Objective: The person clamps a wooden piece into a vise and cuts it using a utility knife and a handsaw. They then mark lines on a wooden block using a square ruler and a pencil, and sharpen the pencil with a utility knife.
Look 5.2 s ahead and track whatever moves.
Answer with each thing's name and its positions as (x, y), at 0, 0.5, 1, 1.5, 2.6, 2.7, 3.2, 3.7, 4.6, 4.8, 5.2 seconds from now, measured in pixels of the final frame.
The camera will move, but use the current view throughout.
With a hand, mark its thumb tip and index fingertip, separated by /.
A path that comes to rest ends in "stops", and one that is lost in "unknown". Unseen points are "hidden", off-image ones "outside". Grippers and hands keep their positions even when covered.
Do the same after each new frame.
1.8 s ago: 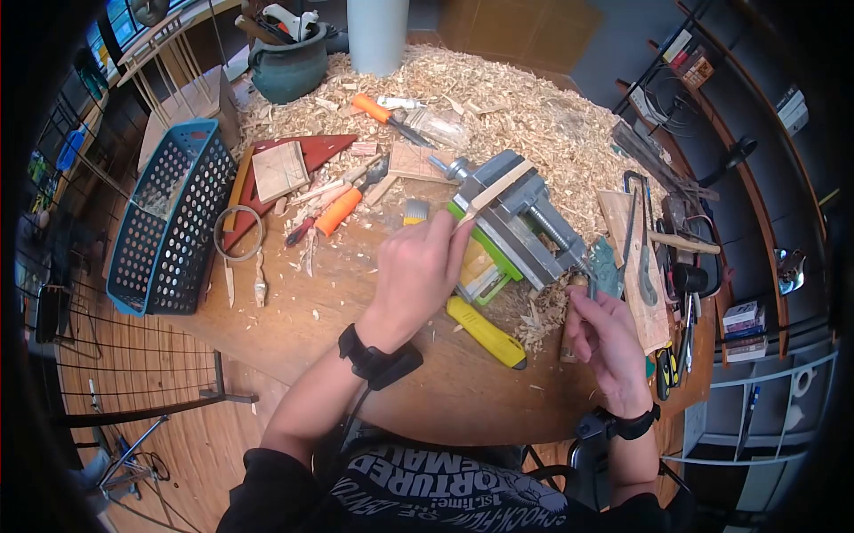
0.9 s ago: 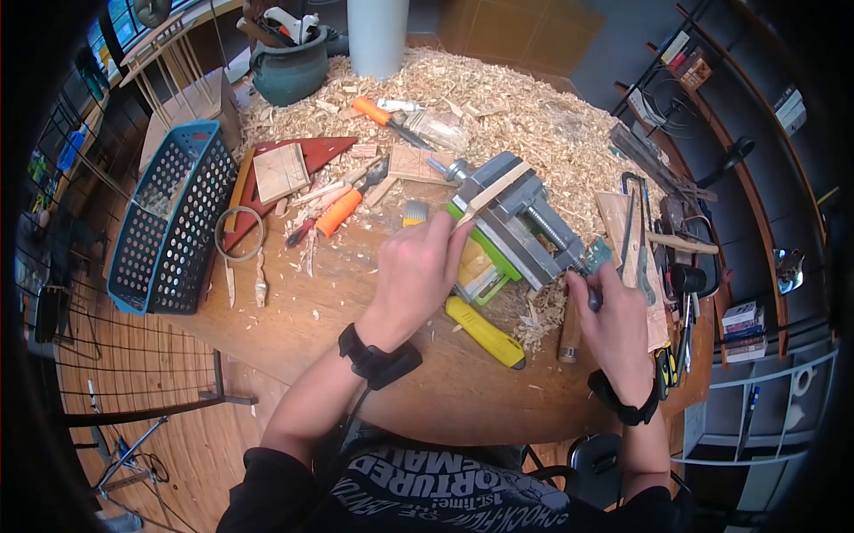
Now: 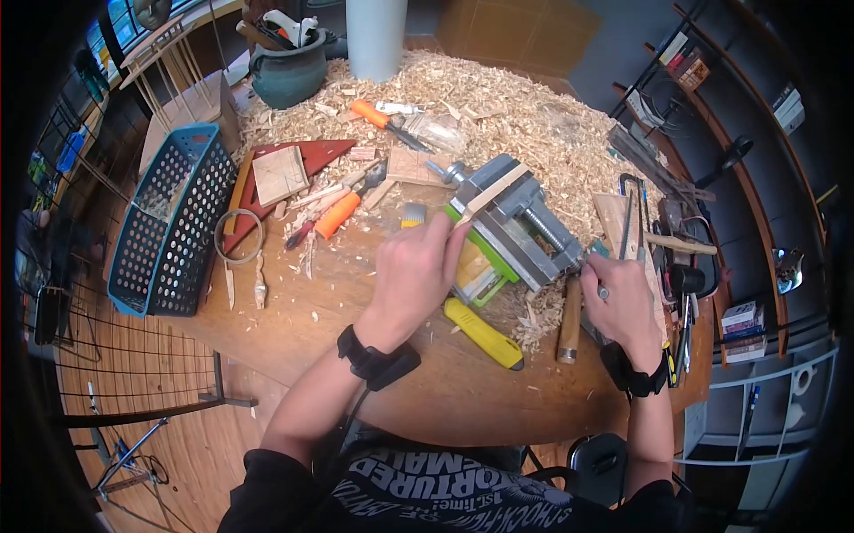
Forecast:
right hand: (583, 267)/(593, 278) (591, 291)/(601, 287) (569, 285)/(569, 278) (574, 257)/(569, 288) (581, 251)/(579, 278) (583, 250)/(579, 278) (567, 281)/(578, 302) (558, 287)/(578, 295) (552, 293)/(572, 299) (552, 295)/(569, 296) (575, 306)/(592, 297)

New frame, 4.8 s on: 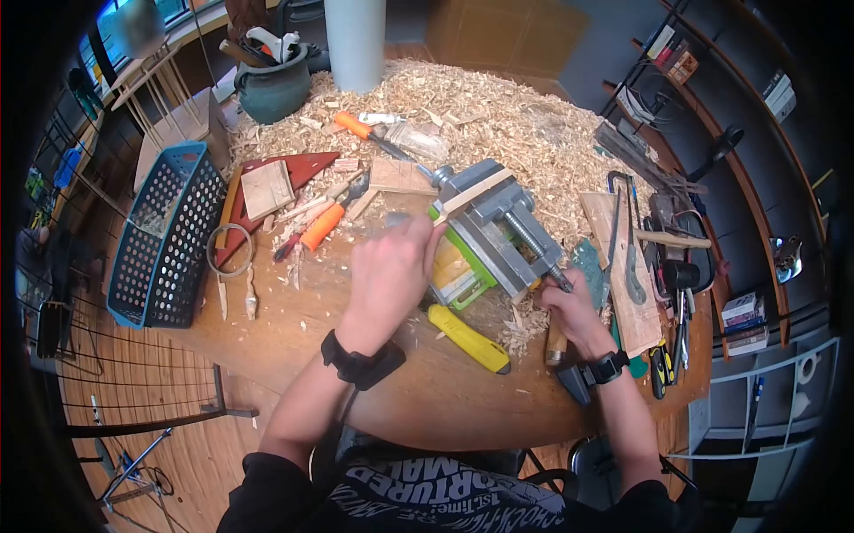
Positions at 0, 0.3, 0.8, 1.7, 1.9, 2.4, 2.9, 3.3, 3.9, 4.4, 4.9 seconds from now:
handsaw with gray-green handle: (630, 233) (630, 233) (630, 233) (630, 233) (630, 233) (630, 233) (630, 233) (630, 233) (630, 233) (634, 233) (647, 213)
left hand: (440, 228)/(418, 243) (438, 231)/(418, 244) (421, 229)/(412, 229) (420, 231)/(408, 232) (381, 207)/(374, 215) (280, 226)/(280, 215) (302, 234)/(302, 238) (311, 239)/(311, 242) (361, 191)/(370, 200) (362, 200)/(355, 205) (365, 200)/(361, 215)
right hand: (537, 297)/(554, 298) (560, 308)/(577, 297) (473, 358)/(496, 342) (556, 337)/(574, 339) (557, 337)/(576, 336) (593, 325)/(591, 330) (620, 333)/(616, 337) (622, 332)/(618, 335) (635, 310)/(636, 314) (627, 274)/(643, 273) (649, 270)/(644, 278)

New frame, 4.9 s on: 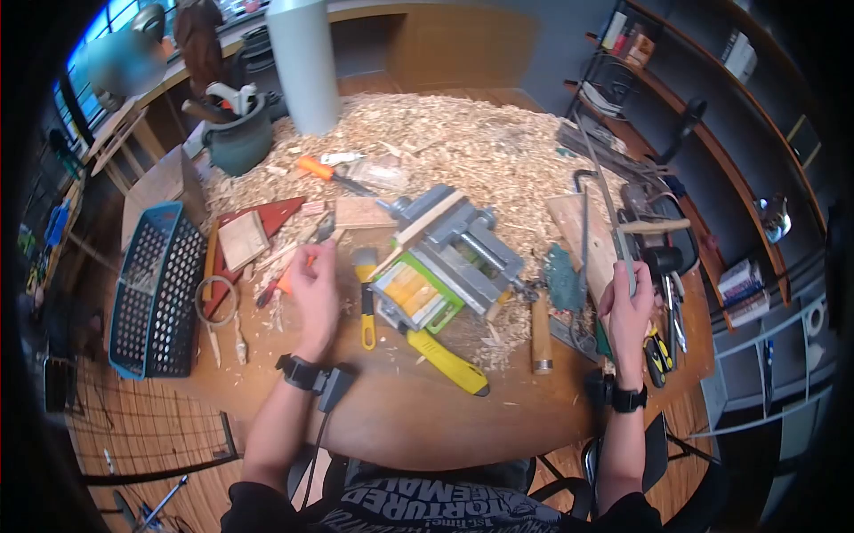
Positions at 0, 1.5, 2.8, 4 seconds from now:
handsaw with gray-green handle: (610, 207) (421, 263) stops
left hand: (329, 242)/(328, 256) (382, 272)/(376, 282) (378, 272)/(381, 258) (380, 273)/(382, 262)
right hand: (619, 264)/(617, 273) (494, 346)/(505, 327) (499, 342)/(490, 313) (509, 346)/(499, 322)

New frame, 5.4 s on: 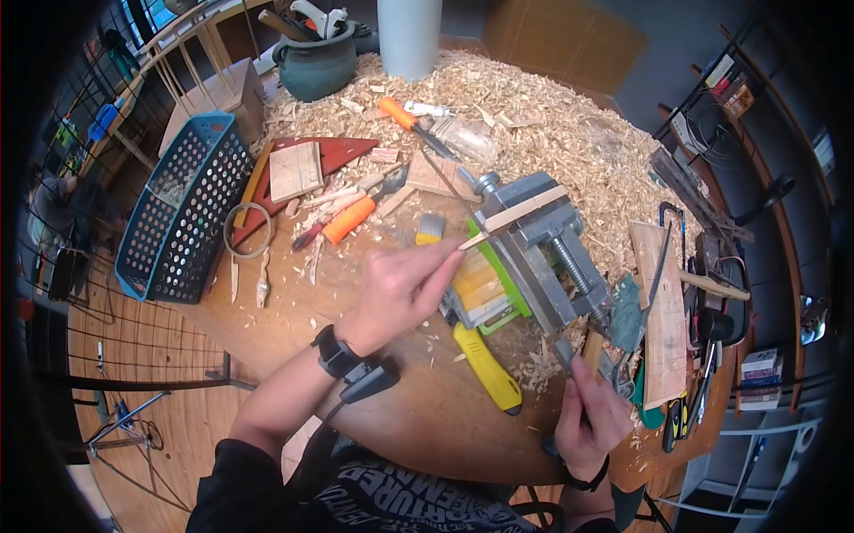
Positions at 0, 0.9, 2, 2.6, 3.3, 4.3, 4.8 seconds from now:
right hand: (571, 384)/(579, 356) (564, 384)/(570, 354) (561, 389)/(562, 350) (568, 388)/(574, 349) (571, 391)/(580, 351) (566, 383)/(569, 344) (562, 381)/(566, 346)

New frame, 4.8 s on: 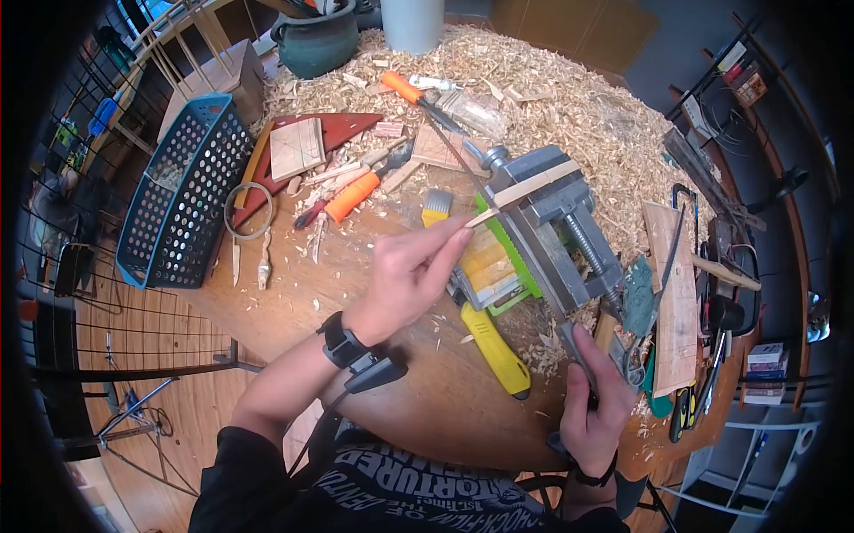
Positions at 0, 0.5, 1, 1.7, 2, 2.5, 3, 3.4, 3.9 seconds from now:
handsaw with gray-green handle: (510, 231) (509, 229) (503, 220) (503, 217) (523, 218) (514, 234) (520, 241) (506, 220) (526, 253)
right hand: (573, 367)/(579, 331) (579, 363)/(582, 331) (564, 358)/(572, 330) (567, 360)/(578, 323) (589, 369)/(599, 328) (581, 375)/(587, 340) (587, 376)/(593, 339) (583, 360)/(583, 323) (595, 391)/(598, 356)

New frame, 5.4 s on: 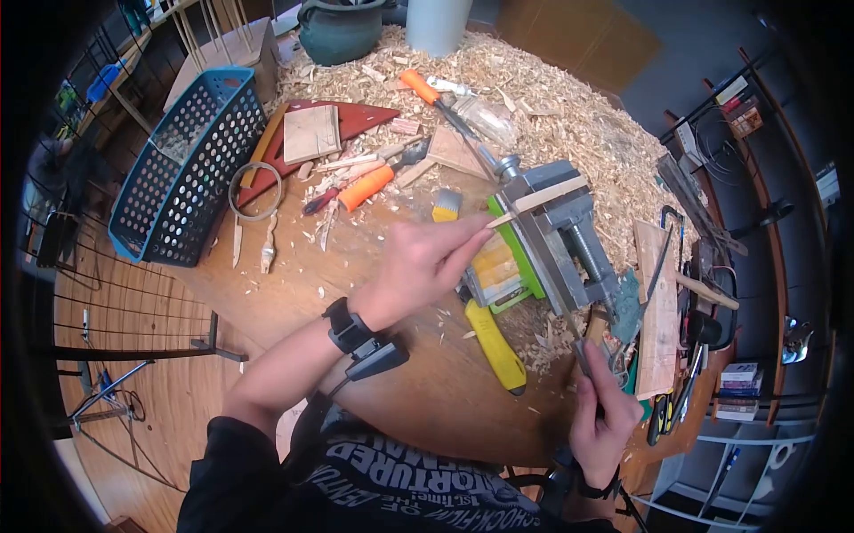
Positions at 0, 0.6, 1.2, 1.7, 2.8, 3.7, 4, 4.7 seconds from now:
handsaw with gray-green handle: (528, 241) (531, 245) (535, 250) (541, 258) (531, 239) (629, 208) (644, 226) (616, 219)
left hand: (479, 233)/(487, 215) (477, 234)/(487, 217) (477, 234)/(488, 215) (478, 234)/(487, 217) (479, 232)/(487, 216) (440, 205)/(445, 203) (455, 216)/(454, 212) (465, 237)/(468, 227)
right hand: (586, 381)/(590, 347) (588, 378)/(598, 347) (588, 382)/(598, 353) (592, 389)/(600, 360) (577, 380)/(590, 343) (658, 325)/(624, 307) (663, 329)/(636, 307) (645, 327)/(620, 310)

